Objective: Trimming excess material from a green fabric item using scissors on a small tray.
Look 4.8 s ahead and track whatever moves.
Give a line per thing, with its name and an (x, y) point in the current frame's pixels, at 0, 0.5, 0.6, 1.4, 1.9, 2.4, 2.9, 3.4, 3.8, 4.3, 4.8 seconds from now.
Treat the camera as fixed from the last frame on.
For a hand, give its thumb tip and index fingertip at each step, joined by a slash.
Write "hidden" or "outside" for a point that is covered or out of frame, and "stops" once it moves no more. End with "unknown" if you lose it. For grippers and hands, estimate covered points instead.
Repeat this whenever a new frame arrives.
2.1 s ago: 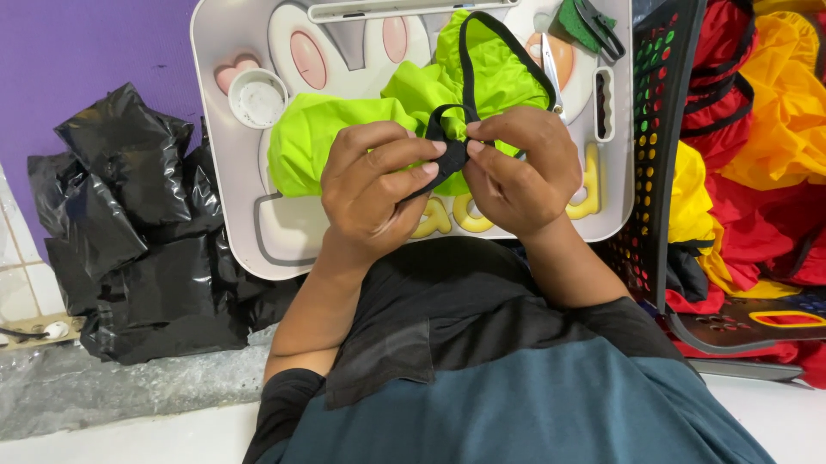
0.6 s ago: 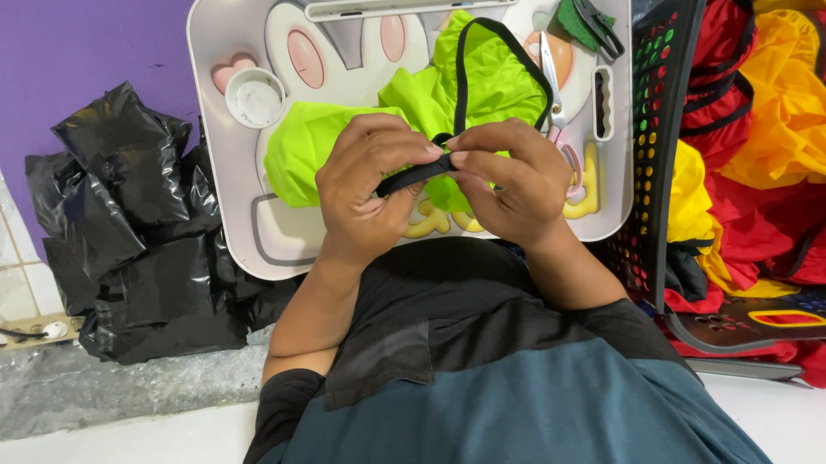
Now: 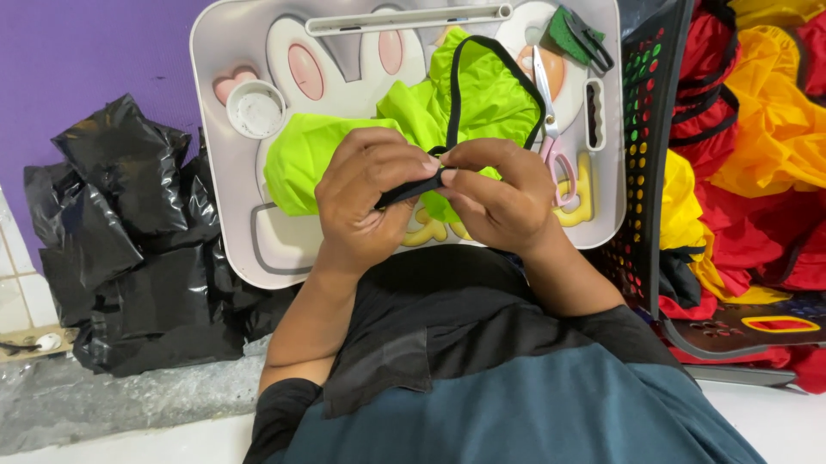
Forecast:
lime green fabric cover with black trim: (416, 116) (419, 121) (419, 119) (417, 117) (419, 110) (427, 137) (429, 139) (431, 140) (443, 140) (446, 143) (437, 158)
left hand: (436, 170)/(440, 170) (434, 173)/(438, 177) (435, 174)/(439, 178) (416, 157)/(427, 162) (416, 177)/(412, 167) (416, 169)/(398, 156) (416, 168)/(411, 161) (431, 162)/(433, 150) (443, 160)/(453, 165) (450, 166)/(449, 163) (422, 153)/(417, 164)
right hand: (447, 179)/(441, 176) (451, 174)/(447, 175) (451, 174)/(444, 175) (494, 122)/(485, 121) (466, 139)/(464, 130) (464, 147)/(455, 99) (434, 182)/(437, 162) (459, 152)/(453, 151) (479, 141)/(463, 161) (460, 165)/(467, 153) (547, 198)/(566, 181)

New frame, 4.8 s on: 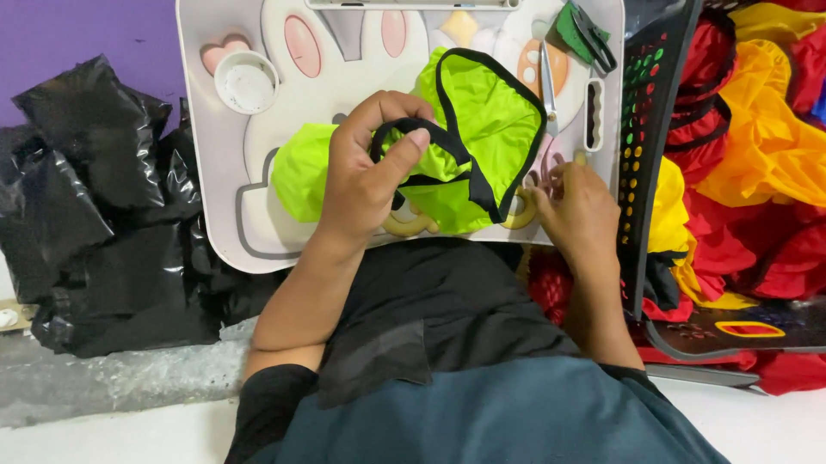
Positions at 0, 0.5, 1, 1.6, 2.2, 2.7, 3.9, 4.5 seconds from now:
lime green fabric cover with black trim: (441, 142) (445, 143) (445, 144) (444, 157) (444, 160) (438, 147) (434, 138) (431, 137)
pink-handled scissors: (551, 125) (560, 133) (568, 144) (502, 168) (503, 170) (520, 168) (563, 133) (551, 137)
left hand: (426, 135)/(419, 146) (429, 136)/(428, 142) (422, 138)/(427, 137) (416, 152)/(426, 122) (415, 159)/(428, 133) (419, 151)/(419, 139) (424, 157)/(429, 129) (414, 155)/(416, 137)
right hand: (537, 193)/(556, 178) (549, 181)/(552, 175) (536, 249)/(543, 197) (517, 232)/(534, 195) (520, 224)/(531, 199) (521, 232)/(544, 199) (566, 194)/(582, 180) (551, 196)/(573, 180)

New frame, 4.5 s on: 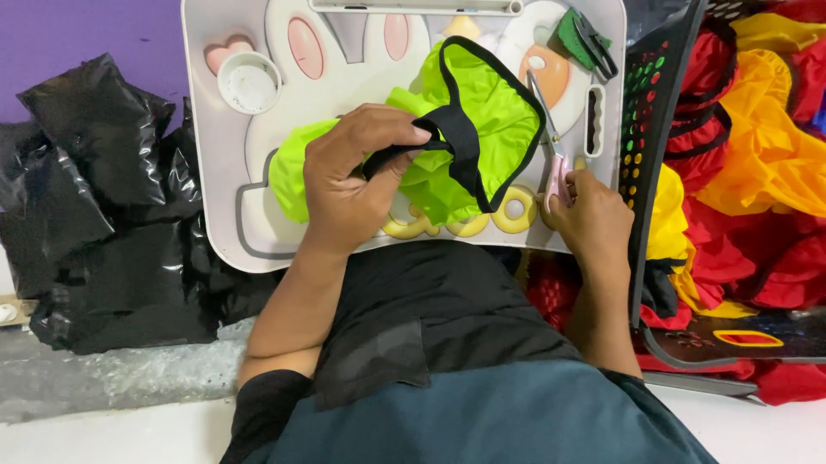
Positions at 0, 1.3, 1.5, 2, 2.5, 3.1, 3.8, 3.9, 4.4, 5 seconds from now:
lime green fabric cover with black trim: (435, 139) (431, 140) (430, 141) (435, 142) (425, 143) (422, 131) (427, 113) (428, 113) (433, 137) (444, 139)
left hand: (418, 157)/(420, 140) (407, 147)/(424, 117) (407, 147)/(426, 115) (427, 158)/(443, 123) (423, 171)/(424, 142) (441, 175)/(420, 155) (444, 160)/(453, 132) (459, 171)/(453, 134) (420, 146)/(415, 122) (435, 157)/(426, 137)
right hand: (552, 199)/(574, 184) (548, 211)/(568, 188) (554, 209)/(573, 186) (466, 170)/(501, 148) (466, 137)/(452, 128) (463, 147)/(463, 142) (476, 145)/(481, 143) (468, 150)/(474, 146) (574, 179)/(582, 177) (532, 186)/(545, 179)

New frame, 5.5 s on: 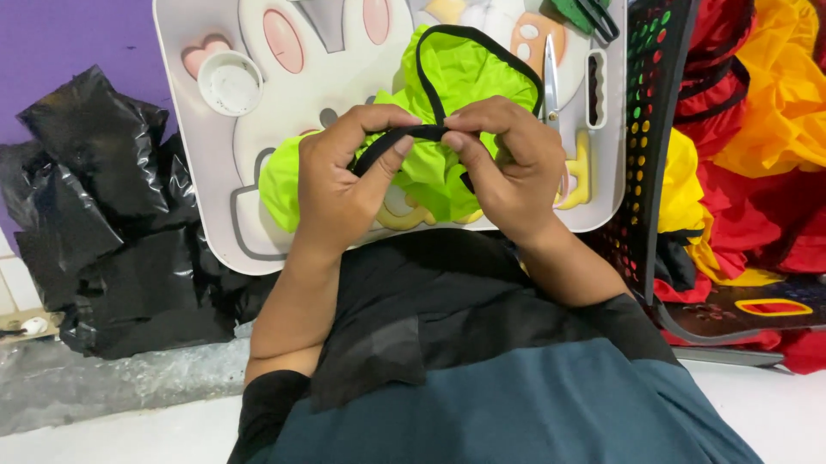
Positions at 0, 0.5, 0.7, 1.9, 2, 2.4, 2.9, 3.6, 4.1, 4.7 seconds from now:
lime green fabric cover with black trim: (423, 135) (411, 137) (410, 137) (407, 129) (406, 128) (417, 153) (411, 143) (341, 89) (375, 102) (387, 97)
left hand: (408, 148)/(411, 127) (376, 127)/(371, 115) (384, 130)/(382, 119) (336, 150)/(334, 134) (344, 170)/(345, 154) (285, 177)/(302, 169) (318, 179)/(322, 167) (265, 178)/(254, 172) (367, 159)/(369, 182) (374, 148)/(376, 167)
right hand: (449, 138)/(452, 125) (552, 175)/(571, 175) (562, 170)/(579, 160) (486, 156)/(496, 146) (498, 137)/(508, 127) (510, 130)/(509, 122) (467, 134)/(467, 120) (418, 124)/(432, 114) (441, 145)/(430, 150) (495, 132)/(480, 143)

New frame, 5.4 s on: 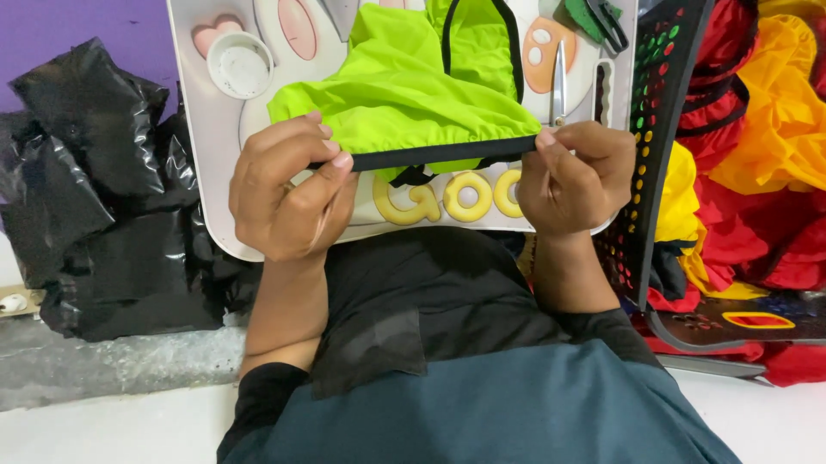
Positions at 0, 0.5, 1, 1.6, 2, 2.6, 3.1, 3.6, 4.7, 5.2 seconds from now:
lime green fabric cover with black trim: (413, 93) (425, 99) (424, 100) (422, 97) (425, 98) (429, 100) (429, 110) (429, 96) (405, 92) (417, 98)
left hand: (347, 140)/(354, 156) (362, 141)/(360, 149) (360, 143)/(361, 143) (403, 137)/(409, 150) (368, 139)/(365, 159) (380, 126)/(388, 113) (359, 146)/(366, 156) (401, 156)/(422, 139) (346, 140)/(367, 165) (362, 127)/(358, 128)
right hand: (553, 125)/(538, 131) (526, 116)/(521, 113) (516, 111)/(516, 109) (488, 129)/(474, 132) (545, 122)/(531, 124) (514, 126)/(494, 113) (529, 121)/(523, 121) (464, 146)/(475, 110) (486, 118)/(469, 125) (533, 104)/(527, 103)

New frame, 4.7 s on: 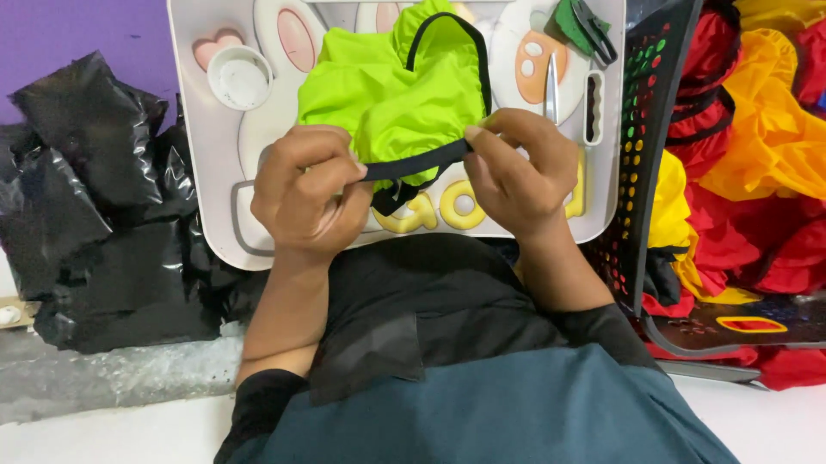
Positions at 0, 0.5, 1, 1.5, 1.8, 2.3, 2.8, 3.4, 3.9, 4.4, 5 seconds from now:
lime green fabric cover with black trim: (403, 101) (414, 106) (417, 111) (415, 111) (403, 111) (398, 109) (403, 108) (414, 112) (409, 121) (409, 104) (428, 109)
left hand: (346, 146)/(366, 170) (361, 135)/(358, 135) (336, 132)/(347, 145) (362, 153)/(364, 135) (384, 160)/(395, 151) (361, 142)/(352, 140) (324, 123)/(347, 145) (373, 135)/(372, 122) (376, 136)/(369, 137) (397, 137)/(397, 118) (399, 162)/(360, 133)
right hand: (481, 125)/(464, 132) (527, 112)/(521, 111) (527, 107)/(522, 112) (495, 124)/(498, 112) (474, 130)/(472, 118) (440, 154)/(468, 123) (512, 122)/(496, 133) (495, 125)/(503, 127) (495, 109)/(497, 117) (478, 117)/(485, 118) (519, 109)/(510, 95)

